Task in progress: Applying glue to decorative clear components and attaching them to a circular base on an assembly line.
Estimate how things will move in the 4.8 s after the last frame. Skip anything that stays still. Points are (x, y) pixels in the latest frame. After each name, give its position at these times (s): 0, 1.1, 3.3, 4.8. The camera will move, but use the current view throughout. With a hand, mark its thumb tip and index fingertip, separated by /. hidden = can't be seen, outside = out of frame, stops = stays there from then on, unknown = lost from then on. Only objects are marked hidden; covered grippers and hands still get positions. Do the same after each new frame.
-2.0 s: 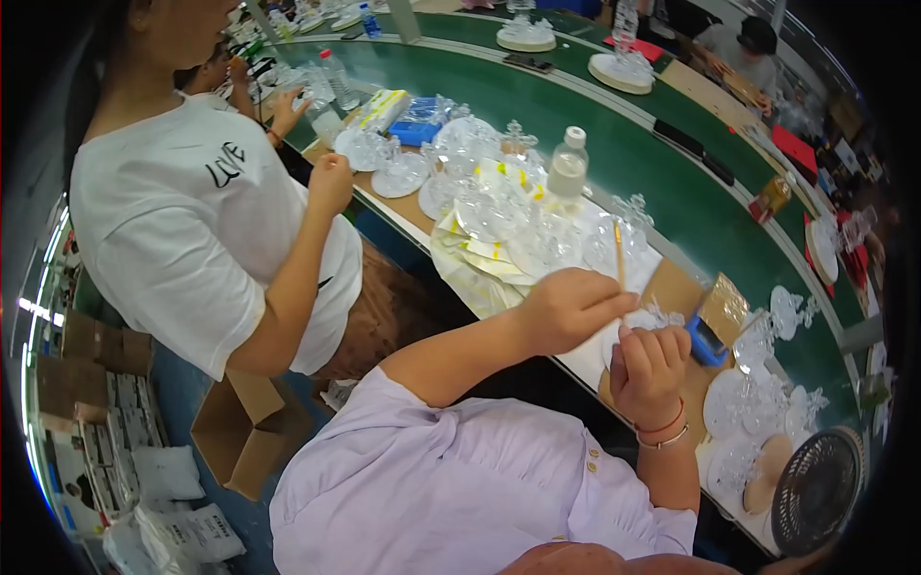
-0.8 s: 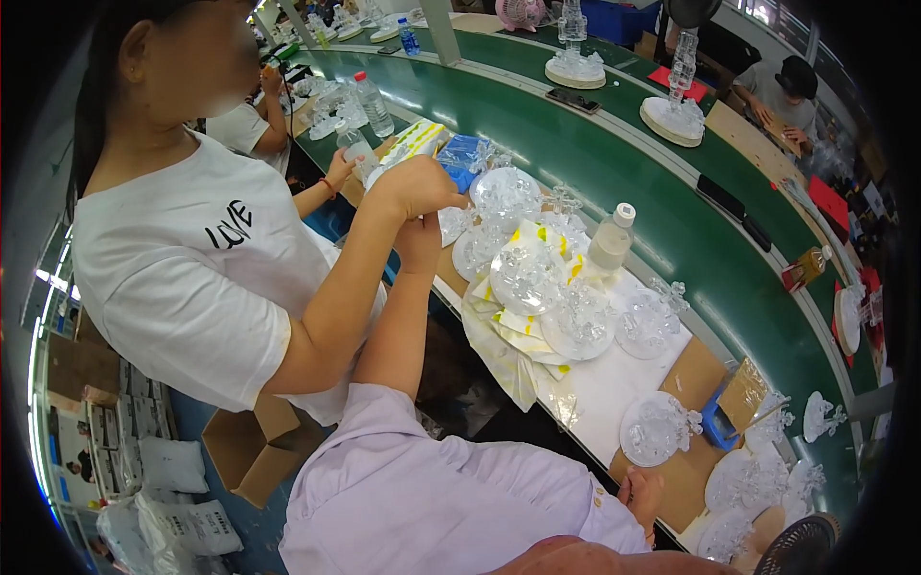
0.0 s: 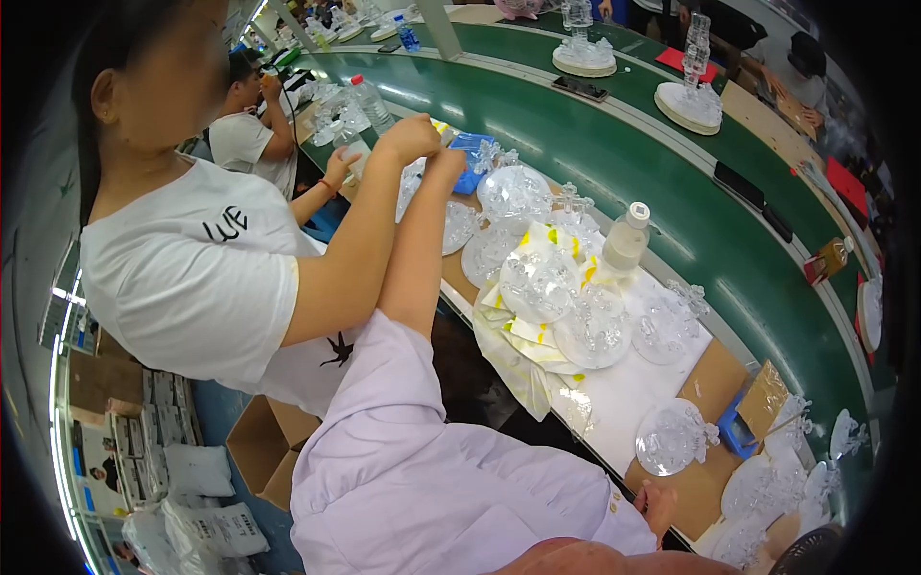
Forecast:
left hand: (462, 152)/(457, 152) (515, 392)/(521, 378) (448, 332)/(439, 317) (534, 401)/(539, 388)
right hand: (639, 493)/(645, 483) (626, 489)/(630, 480) outside outside

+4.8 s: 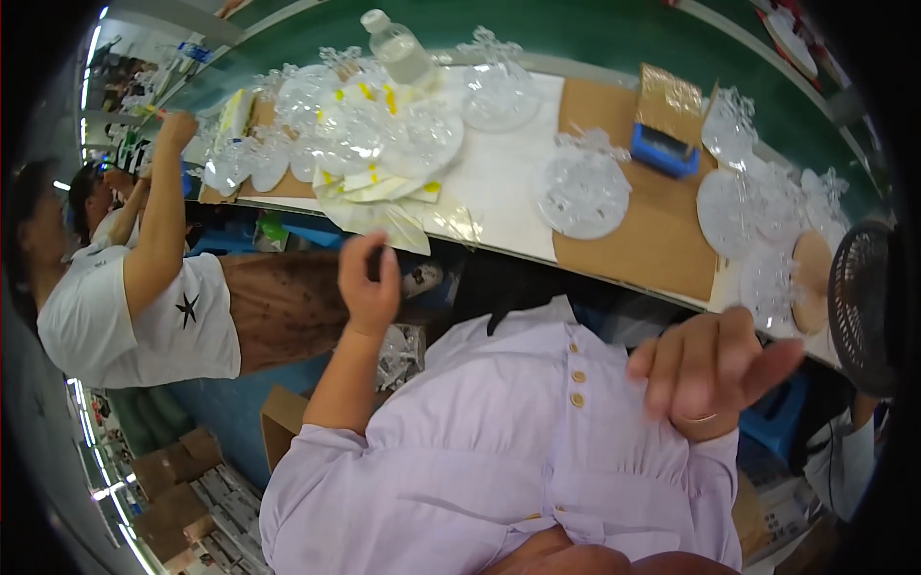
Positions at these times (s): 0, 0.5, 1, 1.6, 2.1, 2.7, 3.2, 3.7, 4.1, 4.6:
left hand: (387, 246)/(379, 230) (337, 178)/(284, 177) (321, 174)/(279, 158) (253, 152)/(248, 148) (305, 187)/(273, 174) (509, 237)/(500, 194) (597, 153)/(608, 113) (124, 401)/(125, 481) (493, 220)/(499, 196) (511, 218)/(519, 202)
right hand: (802, 331)/(718, 392) (599, 259)/(576, 225) (399, 194)/(364, 145) (532, 264)/(518, 225) (585, 293)/(573, 262) (679, 326)/(685, 308) (712, 310)/(721, 292) (695, 95)/(719, 84) (678, 94)/(691, 112) (705, 131)/(711, 132)

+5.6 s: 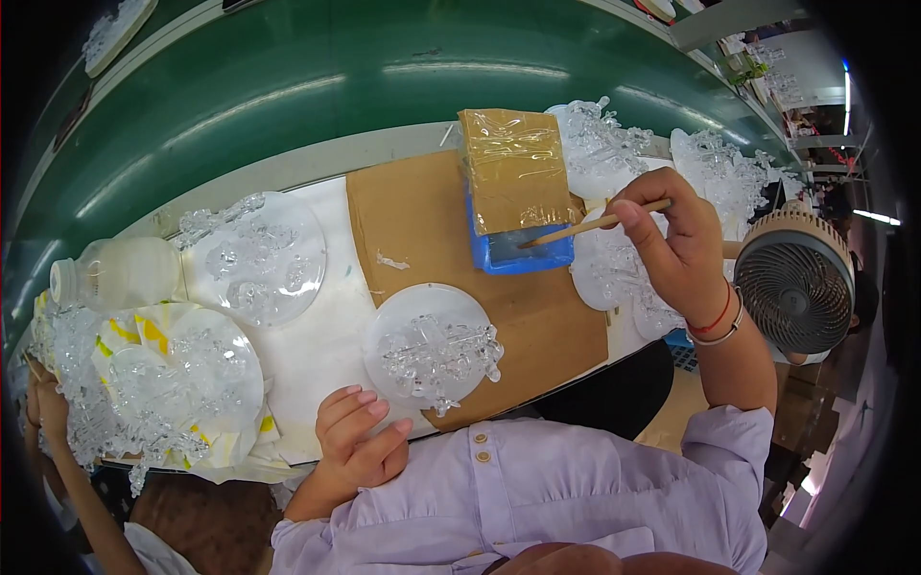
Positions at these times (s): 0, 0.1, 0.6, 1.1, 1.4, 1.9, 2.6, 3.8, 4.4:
wooden glue brush: (593, 224) (581, 229) (571, 243) (614, 278) (602, 297) (642, 317) (554, 426) (523, 400) (534, 399)
clear ornament on a round white base: (430, 348) (430, 348) (430, 348) (430, 348) (445, 357) (456, 347) stops
left hand: (392, 421)/(405, 427) (394, 423)/(405, 430) (394, 417)/(404, 424) (396, 390)/(349, 348) (418, 349)/(415, 336) (423, 342)/(415, 335) (419, 350)/(407, 336) (409, 358)/(393, 350) (420, 361)/(420, 361)
right hand: (618, 205)/(625, 205) (607, 214)/(611, 208) (597, 241)/(591, 230) (637, 260)/(633, 246) (585, 254)/(589, 238) (638, 288)/(635, 278) (571, 448)/(581, 446) (541, 422)/(541, 429) (576, 393)/(572, 387)

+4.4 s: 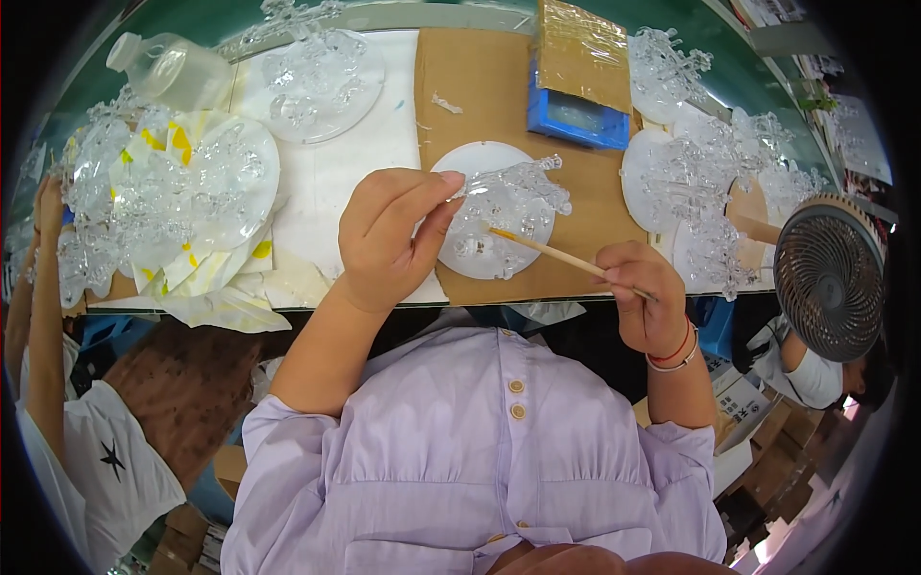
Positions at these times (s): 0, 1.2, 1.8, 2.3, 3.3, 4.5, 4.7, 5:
wooden glue brush: (570, 260) (497, 257) (520, 213) (570, 235) (562, 243) (685, 208) (640, 143) (623, 129)
right hand: (611, 281)/(609, 271) (517, 314)/(516, 304) (531, 234)/(547, 242) (582, 241)/(593, 244) (582, 279)/(599, 271) (784, 289)/(766, 275) (679, 157)/(674, 152) (647, 136)/(648, 130)

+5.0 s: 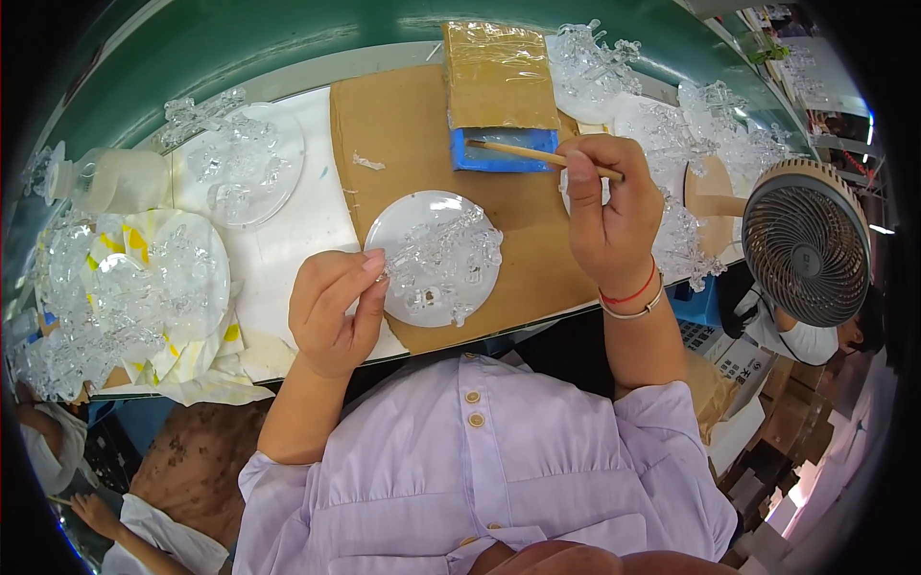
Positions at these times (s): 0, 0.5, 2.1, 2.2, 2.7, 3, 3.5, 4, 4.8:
wooden glue brush: (544, 157) (559, 160) (583, 185) (580, 187) (586, 355) (541, 331) (514, 292) (530, 284) (519, 289)
clear ornament on a round white base: (45, 172) (45, 172) (45, 172) (45, 172) (45, 172) (45, 172) (45, 172) (180, 41) outside
left hand: (379, 273)/(376, 258) (353, 424)/(343, 371) (334, 548)/(366, 533) (349, 418)/(363, 406) (370, 333)/(367, 314) (329, 332)/(327, 321) (157, 278)/(142, 248) unknown
right hand: (571, 159)/(572, 150) (595, 165)/(592, 157) (613, 218)/(617, 201) (608, 214)/(610, 196) (632, 402)/(634, 373) (560, 351)/(571, 347) (543, 306)/(544, 303) (564, 293)/(562, 288) (544, 307)/(551, 302)

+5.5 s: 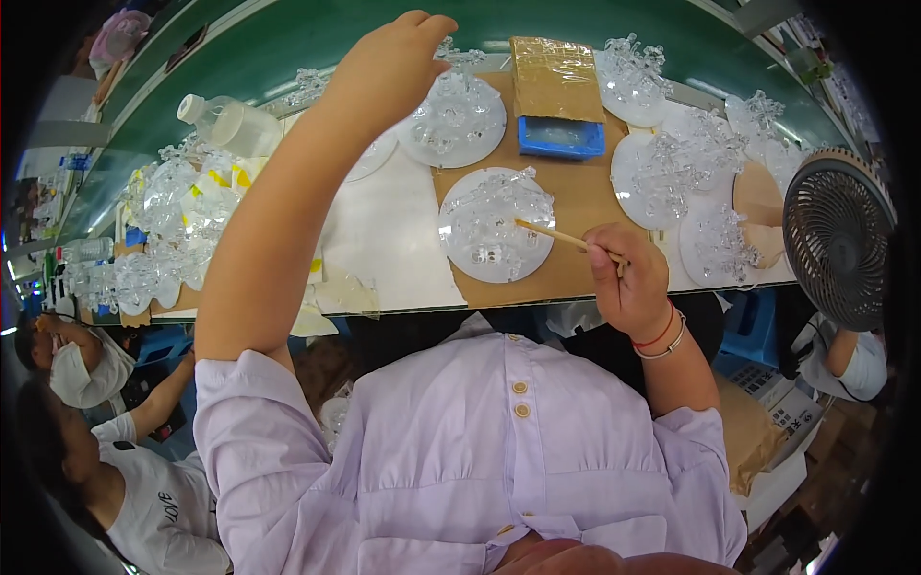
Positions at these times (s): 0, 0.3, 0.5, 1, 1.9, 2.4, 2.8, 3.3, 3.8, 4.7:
wooden glue brush: (570, 240) (569, 228) (550, 226) (525, 212) (570, 217) (586, 215) (598, 214) (604, 226) (610, 248) (591, 265)
left hand: (446, 49)/(442, 37) (461, 198)/(462, 165) (466, 219)/(464, 193) (470, 208)/(471, 189) (475, 202)/(474, 184) (478, 200)/(475, 183) (472, 202)/(466, 186) (461, 200)/(452, 183) (452, 196)/(446, 179) (451, 196)/(440, 179)
right hand: (593, 248)/(593, 241) (599, 241)/(597, 234) (574, 242)/(576, 231) (528, 220)/(537, 212) (578, 212)/(586, 210) (561, 239)/(569, 223) (604, 217)/(609, 211) (615, 237)/(620, 231) (617, 262)/(623, 249) (605, 299)/(613, 295)

